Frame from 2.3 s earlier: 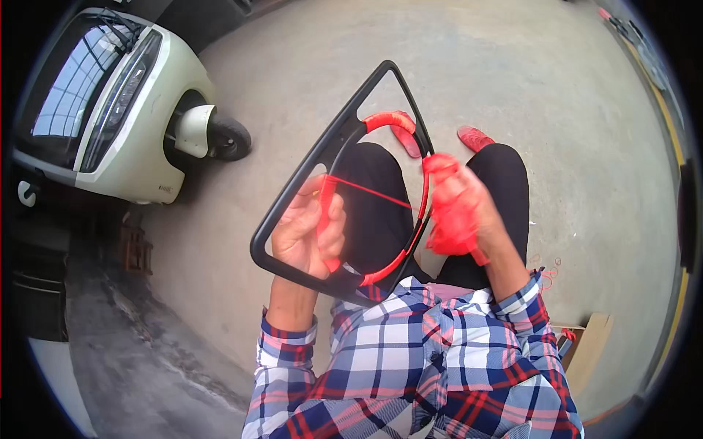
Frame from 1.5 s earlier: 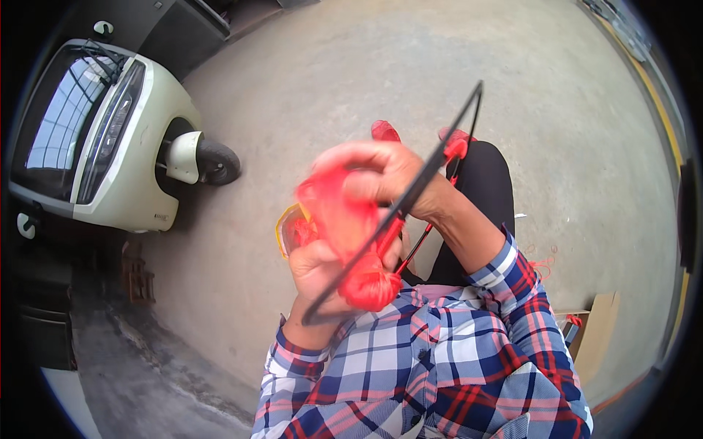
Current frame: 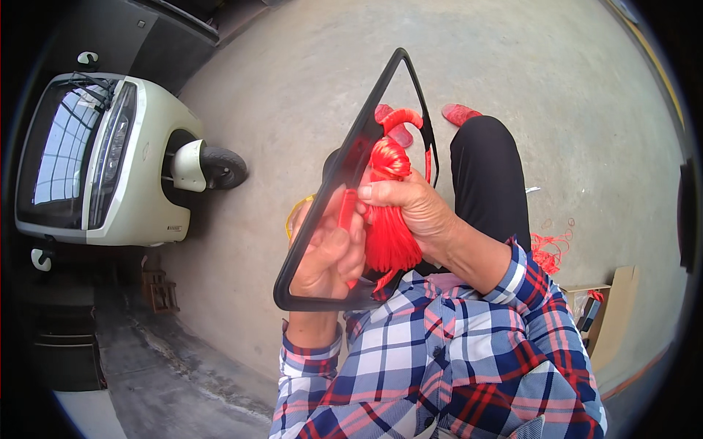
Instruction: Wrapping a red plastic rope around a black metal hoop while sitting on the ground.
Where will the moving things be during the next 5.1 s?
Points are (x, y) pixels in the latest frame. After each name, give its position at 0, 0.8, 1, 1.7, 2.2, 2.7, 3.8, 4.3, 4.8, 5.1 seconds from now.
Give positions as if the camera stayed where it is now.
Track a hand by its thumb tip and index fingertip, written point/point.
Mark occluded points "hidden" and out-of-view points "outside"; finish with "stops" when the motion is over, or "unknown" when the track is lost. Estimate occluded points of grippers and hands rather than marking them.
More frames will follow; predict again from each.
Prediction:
black square frame with inner hoop: (371, 198) (368, 201) (364, 202) (364, 202) (362, 201) (371, 201) (402, 196) (365, 196) (363, 200) (360, 201)
red plastic rope bundle: (390, 209) (422, 199) (420, 204) (421, 208) (423, 212) (419, 214) (348, 220) (380, 194) (496, 119) (420, 222)
left hand: (340, 233)/(338, 179) (306, 208)/(344, 201) (305, 200)/(343, 196) (308, 201)/(337, 212) (309, 197)/(345, 209) (318, 203)/(356, 213) (338, 231)/(378, 185) (354, 240)/(341, 171) (323, 233)/(330, 176) (311, 211)/(338, 193)
right hand: (366, 187)/(365, 191) (403, 177)/(406, 180) (402, 177)/(403, 181) (404, 183)/(403, 185) (408, 179)/(408, 182) (404, 181)/(401, 184) (362, 190)/(336, 171) (431, 206)/(424, 146) (549, 95)/(526, 67) (407, 216)/(414, 197)

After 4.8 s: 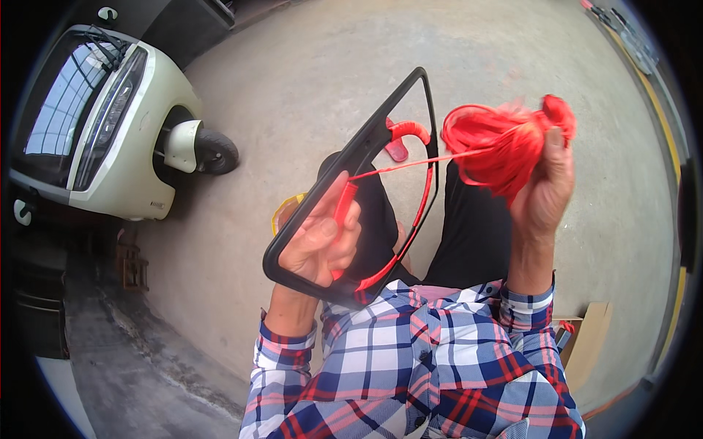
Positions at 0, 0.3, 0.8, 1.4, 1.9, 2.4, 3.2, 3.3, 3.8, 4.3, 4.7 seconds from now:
black square frame with inner hoop: (371, 200) (366, 201) (462, 225) (490, 216) (398, 142) (355, 197) (363, 210) (361, 211) (348, 208) (361, 217) (363, 216)
red plastic rope bundle: (505, 145) (413, 231) (392, 193) (401, 215) (323, 223) (381, 222) (469, 259) (471, 258) (551, 238) (409, 206) (425, 200)
left hand: (329, 226)/(341, 172) (318, 203)/(346, 190) (353, 220)/(445, 232) (315, 237)/(424, 234) (304, 250)/(362, 178) (390, 233)/(392, 219) (411, 231)/(418, 243) (412, 227)/(417, 242) (409, 230)/(409, 245) (412, 241)/(415, 241) (409, 246)/(410, 246)
right hand: (557, 131)/(540, 104) (403, 224)/(410, 207) (424, 196)/(369, 171) (444, 194)/(391, 184) (446, 241)/(411, 182) (408, 240)/(421, 210) (480, 225)/(466, 233) (486, 223)/(470, 228) (570, 229)/(564, 212) (419, 220)/(409, 205) (444, 204)/(451, 180)

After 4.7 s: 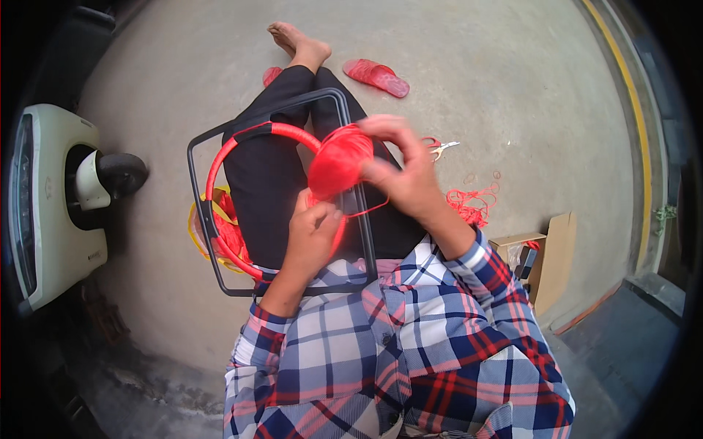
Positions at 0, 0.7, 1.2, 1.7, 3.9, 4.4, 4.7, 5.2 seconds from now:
black square frame with inner hoop: (279, 195) (276, 200) (271, 202) (264, 208) (284, 151) stops
red plastic rope bundle: (341, 160) (311, 169) (411, 184) (431, 202) (381, 206) stops
left hand: (338, 213)/(339, 210) (340, 217)/(351, 219) (334, 217)/(338, 227) (327, 217)/(332, 200) (314, 209)/(314, 216) stops
right hand: (362, 162)/(365, 133) (345, 221)/(345, 191) (452, 167)/(432, 156) (424, 184)/(420, 165) (371, 175)/(362, 176) stops

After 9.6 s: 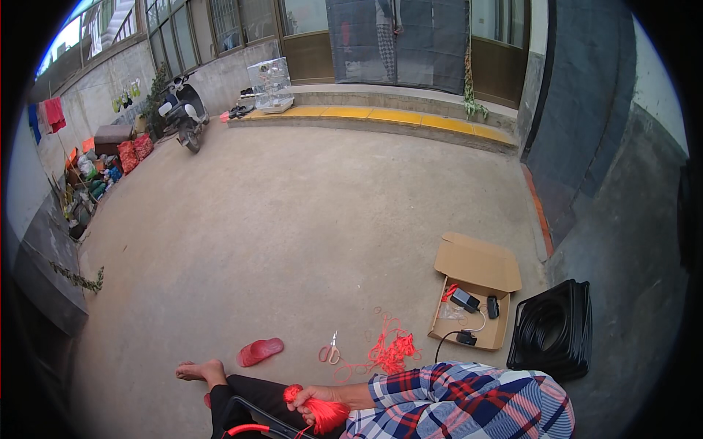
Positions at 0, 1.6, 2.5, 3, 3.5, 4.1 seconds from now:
black square frame with inner hoop: (246, 431) hidden outside outside stops
right hand: (294, 404)/(291, 408) (291, 415)/(288, 414) (294, 401)/(296, 408) (301, 403)/(306, 407) stops

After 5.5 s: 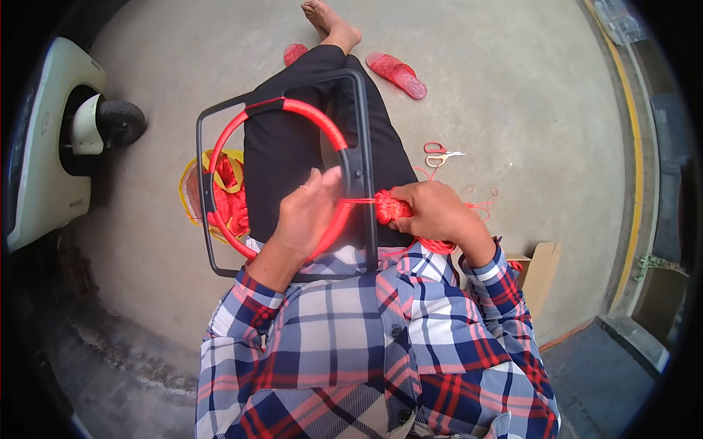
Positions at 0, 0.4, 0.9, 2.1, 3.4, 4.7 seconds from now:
red plastic rope bundle: (404, 214) (393, 211) (347, 170) (437, 210) (398, 142) (405, 177)
left hand: (311, 161)/(358, 162) (335, 178)/(343, 167) (333, 195)/(322, 166) (341, 190)/(354, 189) (335, 179)/(350, 158) (349, 196)/(361, 178)
right hand: (392, 227)/(398, 208) (382, 190)/(379, 149) (344, 192)/(339, 157) (418, 201)/(420, 197) (387, 157)/(383, 129) (434, 153)/(420, 142)

